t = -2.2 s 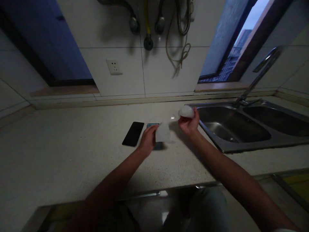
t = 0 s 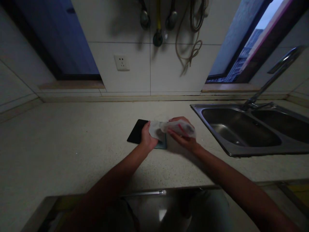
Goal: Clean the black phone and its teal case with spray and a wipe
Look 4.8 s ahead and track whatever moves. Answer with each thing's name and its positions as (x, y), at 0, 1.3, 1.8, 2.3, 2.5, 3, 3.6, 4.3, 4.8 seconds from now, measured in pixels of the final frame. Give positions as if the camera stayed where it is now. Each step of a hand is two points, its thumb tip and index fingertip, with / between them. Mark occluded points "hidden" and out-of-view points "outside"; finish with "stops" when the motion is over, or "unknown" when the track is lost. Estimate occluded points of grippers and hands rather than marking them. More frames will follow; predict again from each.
teal phone case: (161, 144) (161, 144) (161, 144) (161, 144) (161, 144) (161, 144) (161, 144) (162, 134) (159, 137)
white wipe: (156, 130) (158, 137) (156, 132) (156, 132) (159, 131) (164, 132) (162, 134) (170, 131) (172, 133)
spray bottle with pink label: (180, 128) (177, 124) (195, 114) (191, 113) stops
left hand: (151, 122)/(157, 120) (164, 122)/(163, 134) (160, 120)/(162, 127) (156, 122)/(159, 125) (156, 121)/(157, 124) (167, 127)/(165, 122) (161, 132)/(164, 123) (156, 134)/(154, 133) (153, 131)/(152, 131)
right hand: (168, 132)/(170, 124) (167, 128)/(170, 125) (188, 115)/(192, 114) (187, 114)/(189, 113) (196, 109)/(202, 104) (165, 127)/(163, 126) (164, 129)/(166, 130) (172, 120)/(173, 124) (171, 122)/(174, 125)

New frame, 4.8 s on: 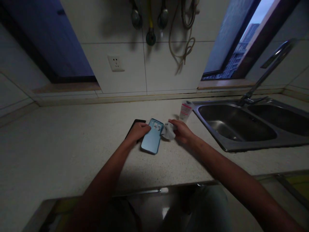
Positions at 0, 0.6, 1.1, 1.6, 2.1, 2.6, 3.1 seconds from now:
teal phone case: (152, 136) (156, 135) (160, 141) (153, 130) (154, 134) (160, 139) (158, 133)
white wipe: (168, 131) (169, 128) (154, 123) (149, 138) (155, 127) (156, 122) (155, 130)
left hand: (150, 131)/(149, 130) (151, 121)/(160, 125) (152, 123)/(165, 124) (142, 120)/(155, 119) (146, 121)/(158, 120) (154, 122)/(165, 121) (151, 121)/(163, 122)
right hand: (167, 121)/(170, 123) (170, 117)/(171, 120) (158, 136)/(151, 128) (155, 151)/(149, 152) (161, 138)/(156, 136) (162, 134)/(151, 127) (154, 140)/(150, 133)

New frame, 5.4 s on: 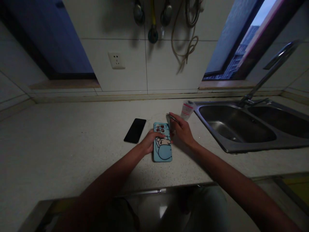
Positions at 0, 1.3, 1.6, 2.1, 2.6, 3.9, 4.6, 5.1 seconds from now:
teal phone case: (162, 142) (152, 134) (155, 135) (163, 145) (163, 147) (152, 135) (161, 145) (162, 148)
white wipe: (169, 120) (157, 141) (162, 137) (168, 121) (156, 124) (170, 140) (166, 124) (162, 124)
left hand: (166, 137)/(167, 130) (142, 119)/(158, 120) (145, 120)/(160, 121) (157, 123)/(171, 130) (152, 122)/(168, 126) (139, 120)/(150, 119) (155, 123)/(167, 127) (158, 124)/(172, 131)
right hand: (170, 121)/(166, 115) (159, 150)/(152, 148) (164, 140)/(157, 138) (169, 120)/(166, 118) (160, 133)/(152, 130) (168, 133)/(165, 134) (165, 125)/(164, 123) (165, 126)/(161, 122)

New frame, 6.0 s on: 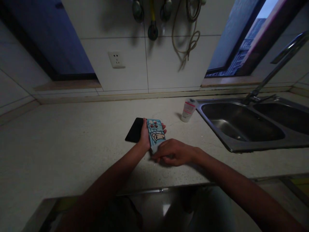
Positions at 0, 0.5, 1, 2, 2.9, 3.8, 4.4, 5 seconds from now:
teal phone case: (156, 135) (158, 139) (160, 140) (161, 144) (157, 138) (160, 140) (163, 140) (165, 130)
white wipe: (155, 150) (167, 132) (174, 122) (154, 138) (170, 157) (173, 126) (166, 133) hidden
left hand: (145, 119)/(161, 120) (149, 120)/(164, 120) (152, 119)/(166, 123) (151, 118)/(162, 125) (146, 121)/(161, 123) (151, 119)/(164, 124) (153, 116)/(156, 116) (163, 124)/(161, 121)
right hand: (163, 159)/(151, 162) (170, 135)/(163, 132) (176, 118)/(177, 116) (161, 145)/(153, 144) (173, 156)/(169, 157) (173, 119)/(173, 121) (163, 128)/(162, 126) (170, 127)/(169, 127)

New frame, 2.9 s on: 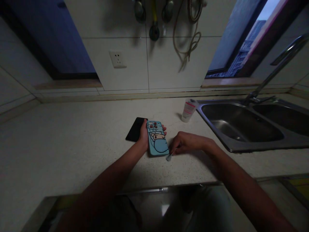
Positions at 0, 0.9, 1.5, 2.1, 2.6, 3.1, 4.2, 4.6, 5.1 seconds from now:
teal phone case: (157, 138) (160, 140) (163, 139) (165, 129) (165, 131) (167, 133) (164, 128) (160, 125) (161, 128)
white wipe: (169, 156) (173, 126) (166, 133) hidden hidden (176, 122) (164, 127) (163, 138) (170, 133)
left hand: (146, 120)/(161, 123) (151, 119)/(164, 124) (154, 116)/(156, 115) (163, 124)/(161, 121) (161, 126)/(161, 125) (163, 127)/(164, 128) (163, 124)/(163, 126) (157, 121)/(158, 125) (158, 123)/(158, 126)
right hand: (173, 156)/(169, 157) (173, 119)/(173, 121) (163, 128)/(162, 125) (170, 127)/(169, 127) (171, 122)/(172, 120) (172, 122)/(174, 116) (165, 132)/(160, 123) (166, 140)/(160, 139) (171, 132)/(168, 133)

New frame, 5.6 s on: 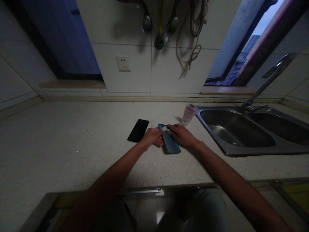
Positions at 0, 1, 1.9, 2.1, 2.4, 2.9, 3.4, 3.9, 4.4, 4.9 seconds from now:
black phone: (138, 131) (138, 131) (138, 131) (138, 131) (138, 131) (142, 126) (143, 133) (152, 131) (155, 134) (156, 134)
teal phone case: (169, 140) (172, 142) (171, 139) (172, 140) (175, 143) stops
white wipe: (166, 129) (167, 132) (180, 125) (183, 128) (179, 129) (175, 130) (176, 132) (176, 132) (176, 130) (162, 115)
left hand: (165, 132)/(164, 137) (169, 134)/(165, 139) (165, 134)/(164, 134) (166, 135)/(164, 135) (168, 137)/(167, 137) (149, 128)/(140, 121) (152, 131)/(145, 128) (152, 118)/(156, 127) (147, 118)/(160, 125) (146, 119)/(162, 125)
right hand: (170, 132)/(165, 127) (167, 134)/(165, 127) (177, 124)/(177, 126) (182, 118)/(181, 121) (173, 128)/(174, 125) (173, 130)/(173, 128) (171, 129)/(170, 127) (170, 129)/(170, 127) (177, 128)/(176, 119) (161, 121)/(161, 110)

